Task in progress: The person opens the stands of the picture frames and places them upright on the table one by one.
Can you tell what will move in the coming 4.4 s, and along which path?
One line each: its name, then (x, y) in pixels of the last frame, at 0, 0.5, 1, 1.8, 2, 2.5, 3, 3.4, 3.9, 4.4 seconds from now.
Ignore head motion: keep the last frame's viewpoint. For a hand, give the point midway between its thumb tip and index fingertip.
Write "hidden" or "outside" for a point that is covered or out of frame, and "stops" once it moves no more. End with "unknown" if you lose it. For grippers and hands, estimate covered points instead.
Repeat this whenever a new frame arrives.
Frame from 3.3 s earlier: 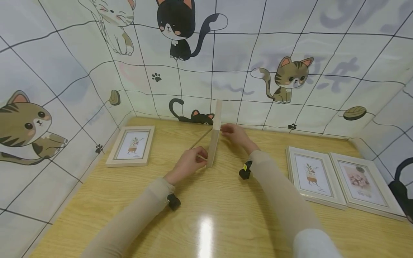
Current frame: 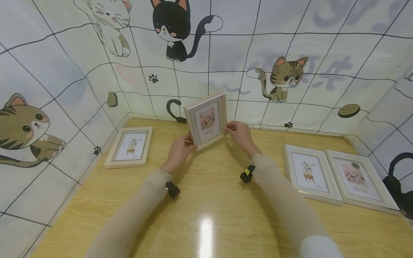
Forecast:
left hand: (199, 142) (195, 132) (195, 130) (195, 132) (195, 132) (189, 129) (177, 135) (164, 142) (139, 145) (120, 150)
right hand: (228, 128) (229, 129) (230, 131) (230, 136) (230, 136) (231, 135) (224, 137) (214, 144) (199, 150) (188, 153)

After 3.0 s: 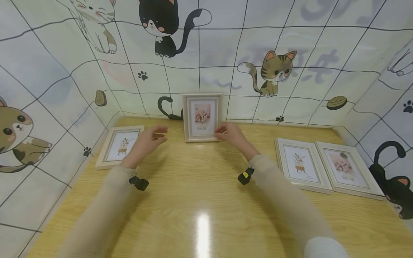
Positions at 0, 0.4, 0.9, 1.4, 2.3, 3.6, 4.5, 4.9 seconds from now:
left hand: (169, 133) (156, 140) (130, 145) (111, 150) (104, 159) (109, 164) stops
right hand: (217, 133) (207, 140) (192, 147) (181, 150) (164, 153) (159, 155) (153, 157) (151, 157)

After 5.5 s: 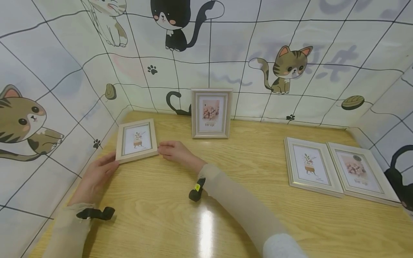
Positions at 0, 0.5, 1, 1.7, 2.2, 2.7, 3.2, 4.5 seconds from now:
light wooden picture frame with plant print: (137, 140) (139, 139) (141, 139) (143, 132) (144, 127) (147, 123) (148, 117) (156, 121)
left hand: (121, 156) (120, 155) (125, 154) (126, 151) (131, 151) (137, 147) (139, 143) (150, 147)
right hand: (161, 147) (164, 146) (162, 147) (167, 145) (171, 144) (175, 139) (177, 132) (178, 134)

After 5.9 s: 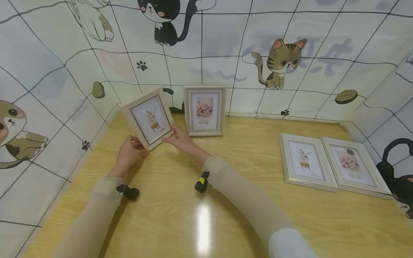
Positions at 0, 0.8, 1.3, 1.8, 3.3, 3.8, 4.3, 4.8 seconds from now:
light wooden picture frame with plant print: (151, 120) (153, 120) (155, 121) (156, 121) (158, 122) (159, 122) (162, 121) (163, 123)
left hand: (146, 146) (148, 147) (149, 148) (149, 149) (153, 142) (152, 139) (153, 138) (158, 137)
right hand: (168, 130) (163, 130) (150, 123) (142, 123) (150, 125) (156, 125) (162, 122) (165, 120)

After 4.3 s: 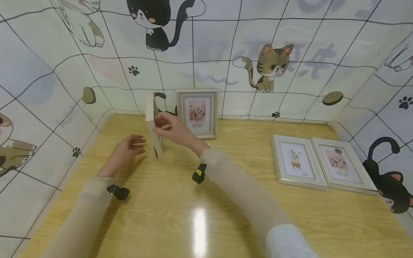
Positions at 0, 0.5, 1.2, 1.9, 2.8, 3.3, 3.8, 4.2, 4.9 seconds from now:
left hand: (146, 142) (151, 141) (156, 142) (158, 146) (154, 147) (149, 146) (145, 147) (140, 146) (140, 144)

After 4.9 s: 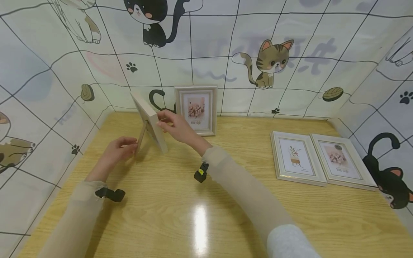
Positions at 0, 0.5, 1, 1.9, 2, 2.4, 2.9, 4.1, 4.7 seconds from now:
light wooden picture frame with plant print: (150, 123) (151, 123) (151, 123) (151, 123) (150, 123) (151, 123) (150, 123) (143, 125) (140, 128)
left hand: (139, 142) (140, 134) (151, 137) (159, 145) (159, 145) (161, 146) (162, 145) (152, 146) (142, 149)
right hand: (158, 121) (159, 120) (158, 120) (159, 120) (158, 120) (159, 120) (158, 120) (176, 120) (177, 123)

